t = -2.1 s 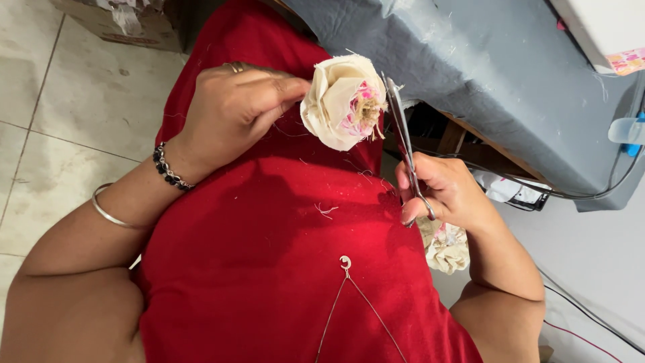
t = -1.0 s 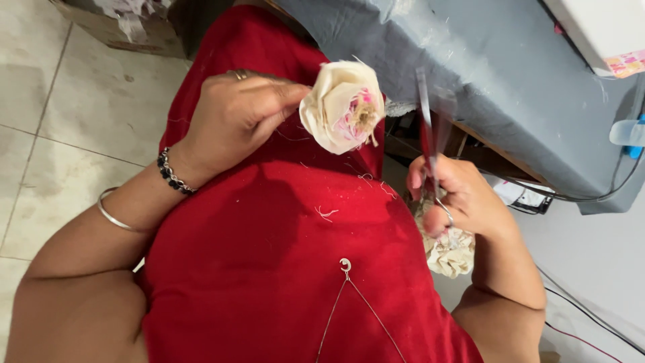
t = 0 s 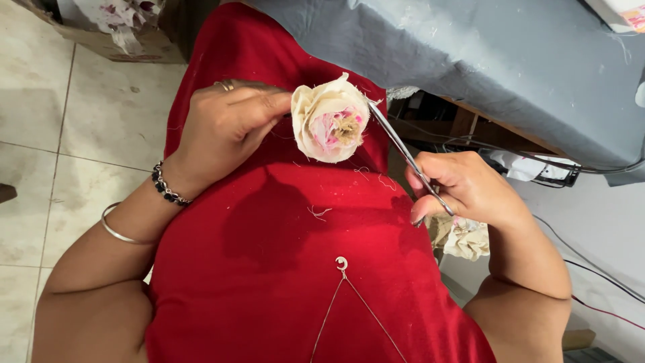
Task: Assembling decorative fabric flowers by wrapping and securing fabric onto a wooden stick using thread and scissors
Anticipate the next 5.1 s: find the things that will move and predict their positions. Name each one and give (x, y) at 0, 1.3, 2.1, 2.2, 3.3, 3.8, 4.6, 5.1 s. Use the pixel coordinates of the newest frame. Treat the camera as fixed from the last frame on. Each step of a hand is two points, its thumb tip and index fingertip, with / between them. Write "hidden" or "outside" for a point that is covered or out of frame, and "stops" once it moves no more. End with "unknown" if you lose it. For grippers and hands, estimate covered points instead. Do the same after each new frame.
cream and pink fabric flower on a wooden stick: (330, 121) (327, 125) (305, 69) (302, 62) (393, 0) (407, 10) (419, 75) (420, 80)
steel scissors: (411, 163) (414, 162) (428, 151) (424, 162) (527, 62) (559, 55) (473, 192) (474, 194)
left hand: (283, 107)/(302, 103) (285, 107)/(301, 108) (275, 96)/(273, 106) (272, 93)/(267, 109) (327, 79)/(347, 71) (335, 80)/(356, 76) (334, 101)/(356, 95) (335, 104)/(356, 99)
right hand: (411, 218)/(421, 193) (410, 215)/(426, 190) (417, 217)/(426, 179) (399, 211)/(430, 176) (579, 63)/(565, 89) (497, 91)/(562, 85) (538, 264)/(472, 221) (550, 264)/(477, 229)

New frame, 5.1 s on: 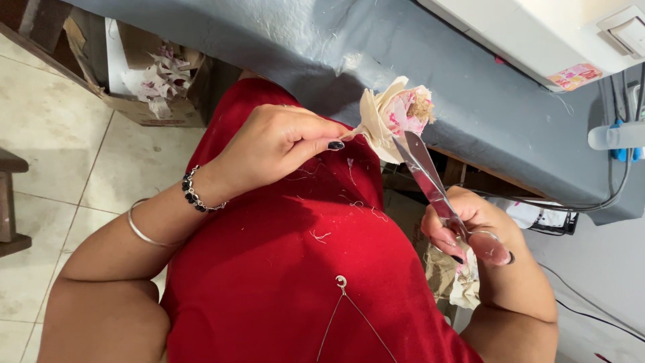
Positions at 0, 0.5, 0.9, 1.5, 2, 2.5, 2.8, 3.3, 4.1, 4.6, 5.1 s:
cream and pink fabric flower on a wooden stick: (393, 120) (396, 127) (395, 126) (387, 102) (360, 46) (352, 39) (359, 45) (382, 73) (385, 100) (404, 101) (402, 91)
steel scissors: (438, 198) (435, 200) (434, 198) (483, 205) (399, 172) (448, 176) (478, 103) (477, 90) stops
left hand: (329, 139)/(345, 135) (331, 139)/(348, 137) (333, 139)/(348, 137) (331, 134)/(346, 127) (337, 116)/(340, 102) (328, 112)/(337, 102) (334, 113)/(347, 105) (353, 138)/(363, 124) (360, 153)/(367, 140) (362, 156)/(372, 141) (368, 145)/(377, 140)
right hand: (505, 251)/(455, 241) (500, 246)/(457, 242) (501, 248)/(455, 241) (545, 260)/(473, 250) (387, 242)/(377, 193) (442, 229)/(448, 176) (512, 143)/(502, 107) (374, 134)/(375, 120) (384, 139)/(383, 136) (406, 124)/(413, 133) (404, 129)/(401, 127)

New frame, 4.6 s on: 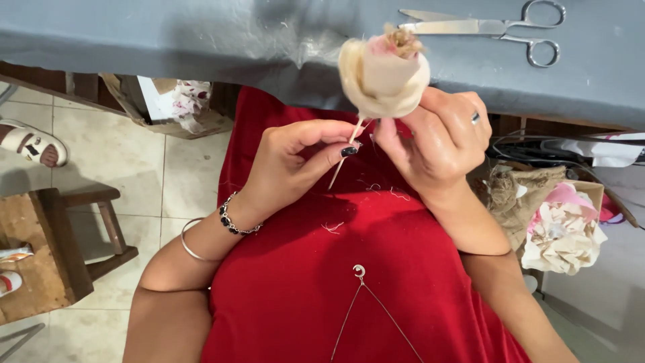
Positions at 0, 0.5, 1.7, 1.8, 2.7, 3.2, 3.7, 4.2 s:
cream and pink fabric flower on a wooden stick: (383, 76) (377, 64) (382, 80) (384, 70) (373, 74) (365, 67) (343, 57) (369, 56)
left hand: (349, 149)/(357, 131) (350, 137)/(361, 128) (351, 133)/(372, 139) (353, 135)/(376, 135) (349, 125)/(362, 141) (354, 130)/(363, 128) (351, 128)/(346, 122) (353, 131)/(351, 121)
right hand: (391, 102)/(402, 111) (389, 109)/(389, 106) (388, 100)/(389, 106) (387, 101)/(387, 110) (368, 114)/(366, 112) (360, 122)/(363, 128) (369, 103)/(373, 99) (353, 109)/(364, 105)

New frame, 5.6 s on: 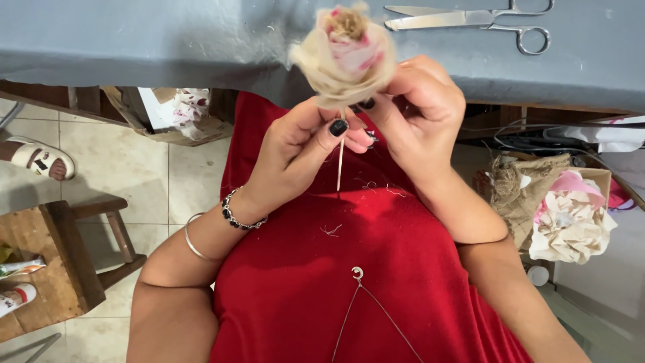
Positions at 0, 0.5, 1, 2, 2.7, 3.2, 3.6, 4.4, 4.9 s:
cream and pink fabric flower on a wooden stick: (344, 61) (342, 71) (322, 69) (348, 71) (346, 71) (352, 73) (362, 81) (381, 91) (322, 121)
left hand: (339, 125)/(353, 127) (341, 130)/(362, 145) (343, 135)/(335, 128) (348, 134)/(361, 125) (352, 134)/(358, 131) (351, 130)/(364, 130) (353, 138)/(370, 136) (350, 121)/(343, 133) (315, 144)/(304, 150)
right hand: (365, 88)/(373, 92) (361, 108)/(352, 122) (358, 96)/(363, 93) (357, 114)/(363, 112) (366, 115)/(359, 113) (369, 115)/(360, 114) (371, 126)/(363, 125) (380, 113)/(403, 112) (341, 130)/(359, 126)

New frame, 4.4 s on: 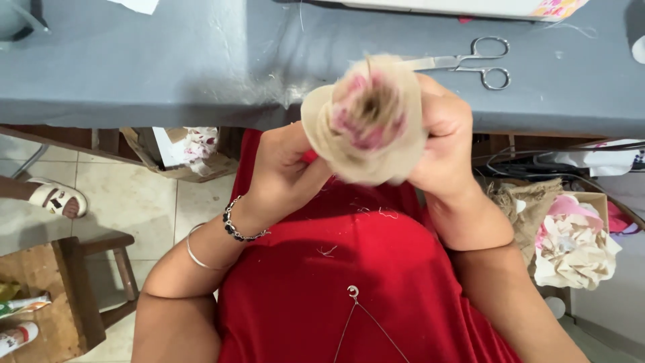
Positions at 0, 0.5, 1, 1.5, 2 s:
cream and pink fabric flower on a wooden stick: (365, 121) (317, 149) (282, 108) (205, 35) (208, 1)
left hand: (340, 147)/(335, 158) (312, 170)/(302, 176) (309, 154)/(317, 147) (270, 125)/(271, 103) (186, 141)/(181, 133)
right hand: (364, 139)/(384, 138) (333, 156)/(350, 152) (335, 140)/(346, 111) (309, 166)/(299, 160) (314, 141)/(297, 128)

